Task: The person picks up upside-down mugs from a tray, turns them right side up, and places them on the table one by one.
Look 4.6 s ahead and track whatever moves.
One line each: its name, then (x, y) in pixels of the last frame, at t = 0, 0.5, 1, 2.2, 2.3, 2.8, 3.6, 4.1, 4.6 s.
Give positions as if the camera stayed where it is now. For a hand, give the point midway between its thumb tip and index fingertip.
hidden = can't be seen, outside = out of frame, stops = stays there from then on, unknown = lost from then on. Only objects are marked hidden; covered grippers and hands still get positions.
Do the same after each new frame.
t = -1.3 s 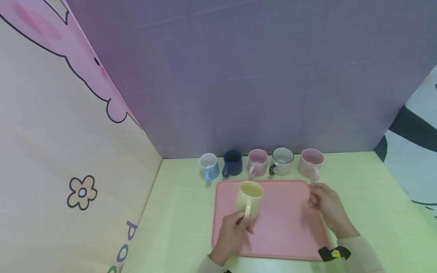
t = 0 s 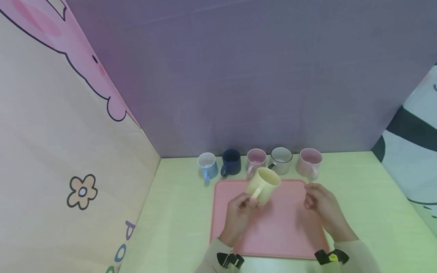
pale yellow mug: (264, 186) (268, 179) (270, 178) (275, 178) (275, 178) (276, 179) (281, 182) (286, 182) (304, 184)
left hand: (260, 201) (265, 196) (270, 196) (279, 197) (279, 196) (282, 197) (286, 203) (286, 205) (266, 200)
right hand: (306, 186) (302, 187) (294, 188) (288, 187) (289, 188) (289, 190) (295, 193) (302, 193) (314, 195)

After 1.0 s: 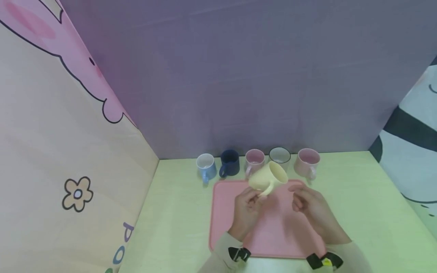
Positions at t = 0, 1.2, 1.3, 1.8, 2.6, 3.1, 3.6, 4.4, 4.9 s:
pale yellow mug: (268, 178) (273, 178) (273, 178) (274, 180) (279, 182) (284, 183) (302, 184) (323, 185) (325, 188)
left hand: (268, 196) (277, 197) (277, 197) (281, 198) (284, 203) (284, 205) (265, 201) (242, 202) (238, 204)
right hand: (292, 188) (286, 188) (287, 189) (287, 191) (293, 193) (300, 194) (311, 195) (329, 200) (331, 202)

